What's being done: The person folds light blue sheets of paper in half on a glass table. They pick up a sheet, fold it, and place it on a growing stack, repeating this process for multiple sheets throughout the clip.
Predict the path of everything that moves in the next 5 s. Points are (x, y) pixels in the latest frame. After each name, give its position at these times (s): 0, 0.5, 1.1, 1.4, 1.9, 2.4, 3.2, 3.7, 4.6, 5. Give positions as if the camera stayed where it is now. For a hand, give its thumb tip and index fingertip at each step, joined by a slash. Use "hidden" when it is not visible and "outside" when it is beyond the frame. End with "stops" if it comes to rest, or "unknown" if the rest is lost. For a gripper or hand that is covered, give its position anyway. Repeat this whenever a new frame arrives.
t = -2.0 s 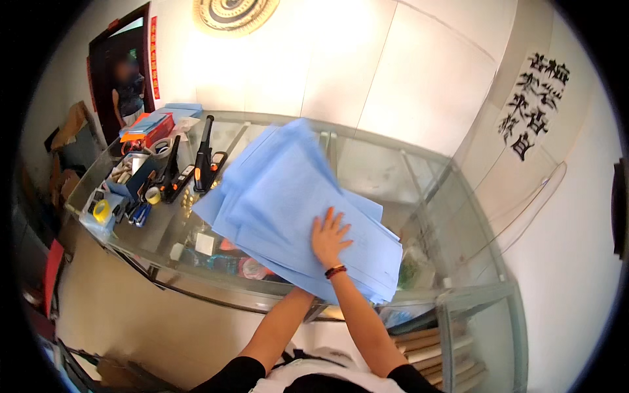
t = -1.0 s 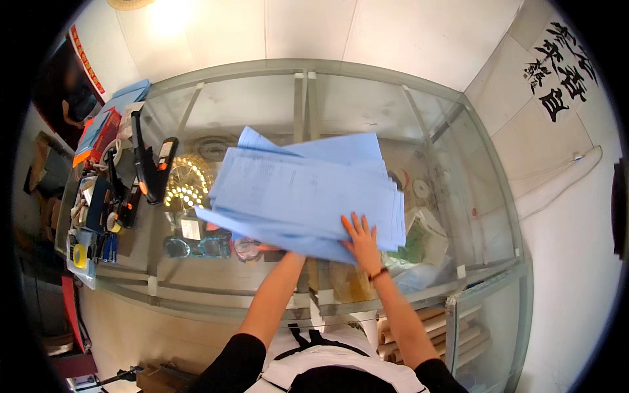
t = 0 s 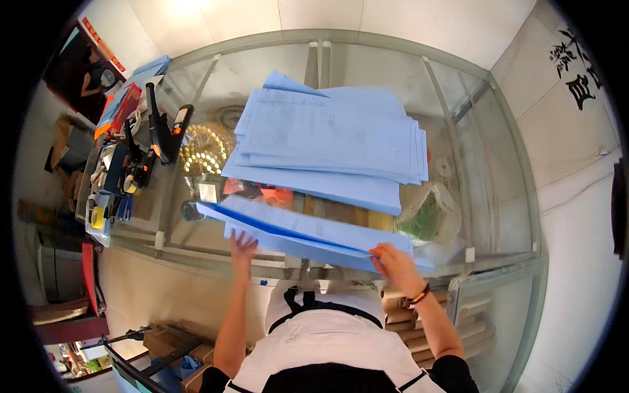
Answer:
light blue printed paper sheet: (310, 234) (314, 265) (320, 267) (320, 267) (305, 227) (307, 233) (353, 248) (318, 238) (292, 254) (278, 269)
left hand: (254, 242)/(234, 228) (241, 244)/(226, 225) (236, 276)/(242, 258) (234, 281)/(245, 267) (212, 232)/(215, 235) (228, 252)/(223, 238) (275, 262)/(270, 243) (283, 254)/(280, 243) (230, 257)/(227, 255) (211, 258)/(215, 254)
right hand: (372, 261)/(373, 255) (378, 268)/(369, 259) (359, 304)/(361, 274) (358, 296)/(358, 272) (422, 247)/(435, 242) (417, 241)/(403, 245) (388, 262)/(390, 251) (337, 274)/(319, 255) (363, 241)/(350, 227) (322, 271)/(293, 263)

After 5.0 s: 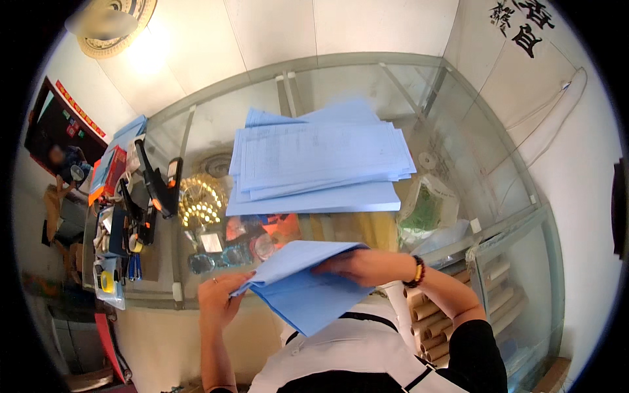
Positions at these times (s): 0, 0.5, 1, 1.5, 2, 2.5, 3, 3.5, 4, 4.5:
light blue printed paper sheet: (307, 280) (320, 285) (325, 278) (332, 289) (297, 263) (306, 255) (308, 260) stops
left hand: (241, 285)/(244, 279) (248, 295)/(259, 285) (256, 290)/(265, 281) (275, 307)/(290, 299) (240, 268)/(239, 257) (278, 279)/(276, 275) (279, 284)/(279, 275) (278, 281)/(279, 274) (279, 276)/(273, 271) (279, 280)/(274, 276)
right hand: (347, 272)/(319, 273) (341, 273)/(327, 265) (316, 283)/(305, 268) (310, 289)/(302, 283) (327, 283)/(319, 278) (349, 257)/(349, 235) (341, 265)/(333, 250) (339, 264)/(333, 250) (338, 267)/(331, 250) (340, 271)/(335, 255)

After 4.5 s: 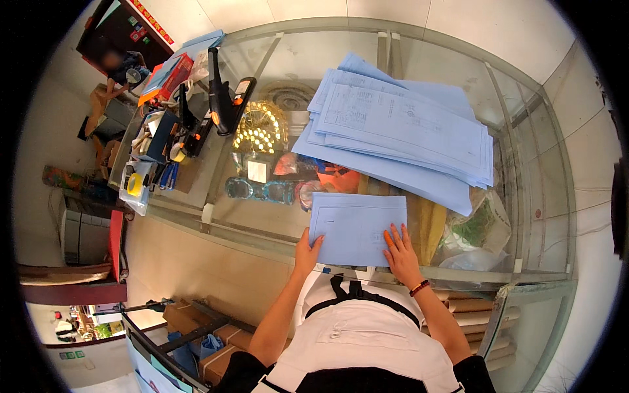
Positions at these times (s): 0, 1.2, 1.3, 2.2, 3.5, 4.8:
light blue printed paper sheet: (358, 229) (348, 222) (348, 222) (350, 222) (344, 223) (345, 223)
left hand: (322, 237)/(317, 230) (369, 244)/(367, 216) (372, 245)/(371, 221) unknown
right hand: (386, 251)/(388, 233) (382, 251)/(380, 232) (383, 251)/(379, 233) (385, 229)/(393, 201) (389, 220)/(389, 196) (388, 234)/(394, 212)

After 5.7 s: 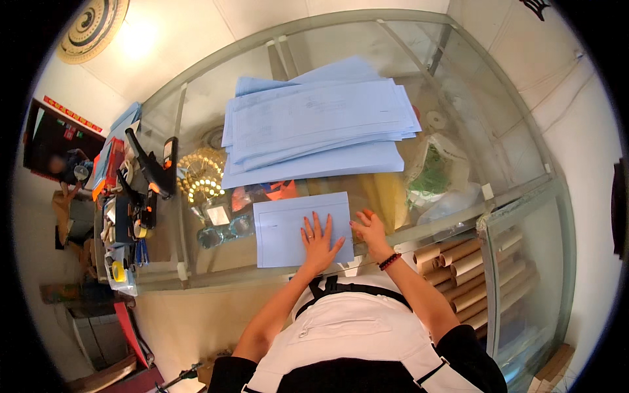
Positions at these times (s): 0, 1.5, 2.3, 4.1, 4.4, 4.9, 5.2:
light blue printed paper sheet: (303, 230) (472, 167) (473, 161) stops
light blue printed paper sheet: hidden hidden (321, 132) (324, 215) (330, 221) (319, 218) (319, 218)
left hand: (343, 240)/(328, 217) (256, 201)/(242, 188) (290, 204)/(278, 186) (243, 235)/(234, 221) (246, 234)/(239, 219) (193, 249)/(188, 244) (248, 213)/(237, 200)
right hand: (351, 223)/(364, 209) (505, 165)/(516, 160) (376, 156)/(368, 147) (379, 190)/(370, 166) (386, 192)/(383, 179) (373, 211)/(366, 186) (340, 161)/(337, 137)

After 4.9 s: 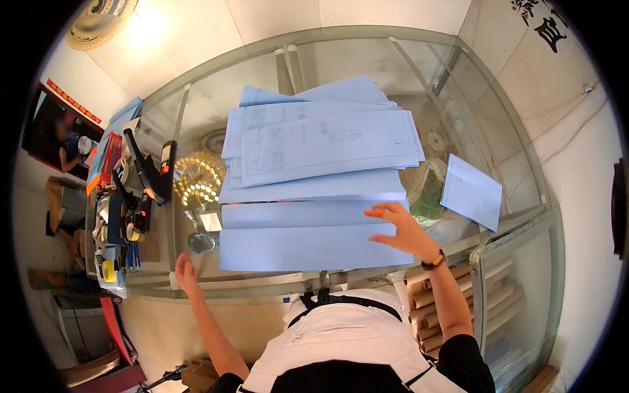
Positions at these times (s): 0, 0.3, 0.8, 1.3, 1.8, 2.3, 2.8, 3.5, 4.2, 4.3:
stack of light blue paper sheets: (322, 140) (322, 140) (322, 140) (318, 138) (311, 139) (306, 144) (305, 143) (333, 127) (319, 116) (324, 113)
large light blue paper sheet: hidden hidden (309, 191) (304, 188) (298, 196) (273, 201) (287, 200) (272, 205) (136, 253) (140, 249)
left hand: (187, 260)/(183, 253) (246, 230)/(236, 216) (302, 197)/(305, 187) (298, 200)/(301, 190) (274, 203)/(281, 191) (284, 220)/(288, 209) (277, 219)/(281, 207) (197, 205)/(200, 191) (76, 271)/(71, 258) (78, 262)/(72, 249)
right hand: (373, 242)/(368, 217) (342, 184)/(341, 160) (339, 171)/(319, 156) (319, 177)/(308, 158) (304, 183)/(291, 164) (303, 184)/(288, 172) (326, 177)/(303, 166) (372, 141)/(355, 128) (341, 139)/(333, 121) (332, 149)/(325, 131)

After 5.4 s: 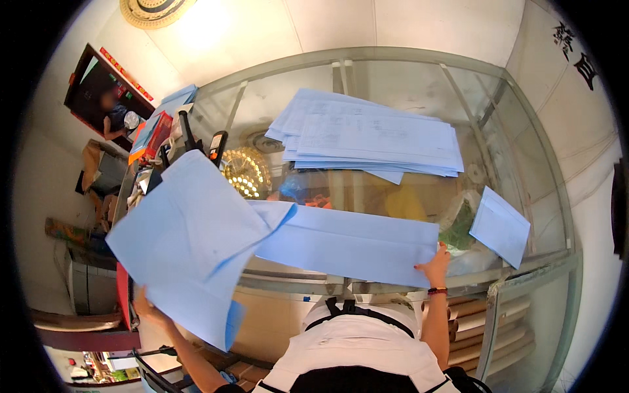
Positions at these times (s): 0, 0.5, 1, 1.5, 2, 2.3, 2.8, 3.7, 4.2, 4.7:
light blue printed paper sheet: (349, 244) (366, 242) (370, 246) (403, 277) stops
large light blue paper sheet: (195, 244) (254, 249) (263, 223) (348, 212) (343, 219) (344, 214) (342, 219) (342, 235) stops
left hand: (144, 291)/(142, 283) (230, 307)/(227, 287) (212, 275)/(212, 253) (360, 279)/(370, 258) (260, 231)/(239, 221) (254, 183)/(236, 182) (249, 190)/(248, 189) (228, 263)/(234, 254) (229, 240)/(233, 245) (216, 244)/(220, 244)
right hand: (416, 267)/(441, 244) (424, 263)/(446, 238) (421, 246)/(441, 224) (477, 230)/(458, 224) (447, 215)/(456, 207) (417, 177)/(430, 170) (418, 166)/(426, 164) (446, 184)/(443, 181) (448, 198)/(452, 179) (464, 202)/(476, 180)

